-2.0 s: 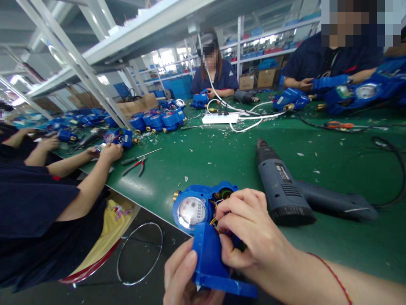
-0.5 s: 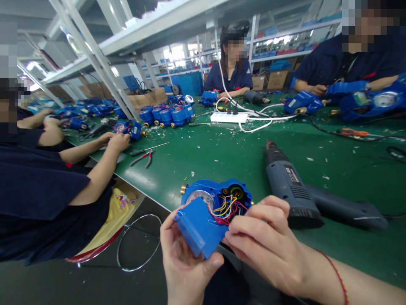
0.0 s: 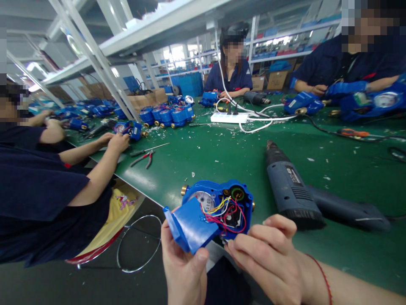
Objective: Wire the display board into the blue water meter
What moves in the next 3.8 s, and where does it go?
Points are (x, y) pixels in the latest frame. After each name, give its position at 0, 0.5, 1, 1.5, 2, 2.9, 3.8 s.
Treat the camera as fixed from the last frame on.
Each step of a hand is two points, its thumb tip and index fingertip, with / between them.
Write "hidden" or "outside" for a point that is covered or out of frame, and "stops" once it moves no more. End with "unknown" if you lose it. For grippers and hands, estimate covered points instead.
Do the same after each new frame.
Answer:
blue display board module with wires: (192, 226) (191, 228) (199, 243) (204, 249) (205, 254) (196, 257) (197, 249)
left hand: (206, 249)/(179, 216) (202, 252)/(178, 217) (221, 256)/(183, 221) (224, 255)/(184, 225) (204, 256)/(195, 223) (186, 245)/(184, 234) (175, 227)/(191, 218)
right hand: (242, 255)/(233, 256) (230, 250)/(232, 250) (231, 233)/(235, 243) (227, 236)/(227, 228) (232, 235)/(226, 230) (228, 238)/(223, 233) (230, 223)/(228, 235)

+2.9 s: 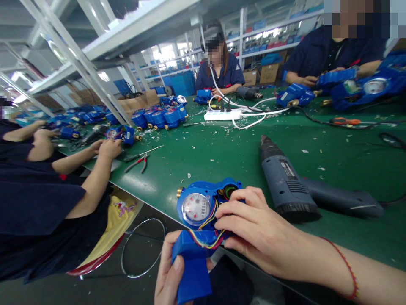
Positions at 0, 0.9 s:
left hand: (182, 250)/(181, 238) (169, 233)/(187, 221)
right hand: (224, 239)/(219, 234) (225, 224)/(224, 235)

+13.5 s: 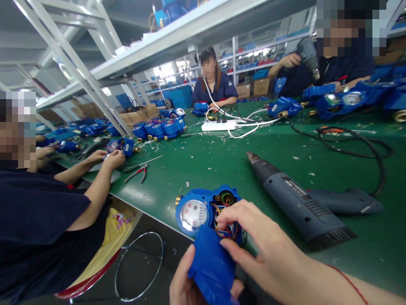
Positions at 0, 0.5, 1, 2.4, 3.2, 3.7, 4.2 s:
blue display board module with wires: hidden hidden (214, 259) (204, 263) (195, 261) (196, 259) (199, 260)
right hand: (232, 233)/(222, 232) (237, 227)/(225, 214) (229, 221)/(228, 229) (231, 243)/(230, 256) (229, 237)/(231, 251) (233, 233)/(224, 232) (217, 232)/(215, 240)

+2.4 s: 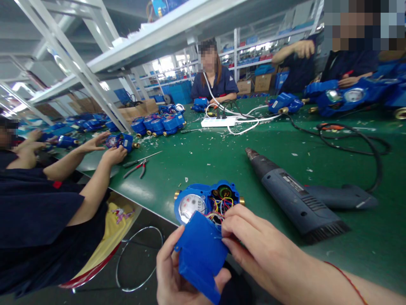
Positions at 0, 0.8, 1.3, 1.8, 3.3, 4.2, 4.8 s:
blue display board module with wires: (201, 254) (193, 252) (194, 251) (197, 251) (195, 249) (194, 250) (197, 254)
left hand: (229, 265)/(180, 233) (215, 263)/(179, 227) (212, 259)/(179, 230) (216, 259)/(183, 235) (211, 269)/(185, 222) (210, 275)/(184, 217) (217, 273)/(186, 223)
right hand: (228, 235)/(226, 248) (226, 229)/(228, 243) (229, 226)/(221, 224) (214, 225)/(212, 232) (224, 188)/(213, 175) (220, 227)/(220, 238) (221, 226)/(215, 227)

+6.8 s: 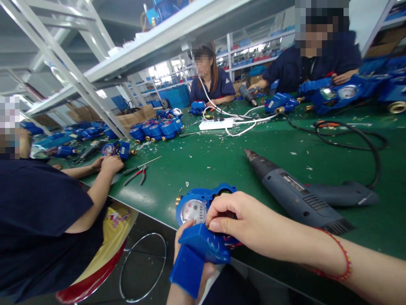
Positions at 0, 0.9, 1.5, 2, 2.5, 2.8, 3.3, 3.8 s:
blue display board module with wires: (199, 254) (201, 242) (198, 238) (199, 238) (198, 238) (196, 237) (198, 238) (204, 241)
left hand: (214, 265)/(189, 223) (211, 247)/(206, 230) (205, 251)/(204, 235) (208, 250)/(205, 234) (205, 252)/(200, 235) (205, 251)/(200, 238) (206, 255)/(201, 235) (210, 250)/(207, 234)
right hand: (209, 230)/(212, 236) (216, 225)/(218, 230) (209, 210)/(214, 226) (211, 218)/(213, 225) (209, 215)/(212, 224) (226, 249)/(226, 249) (230, 244)/(229, 253) (226, 242)/(235, 257)

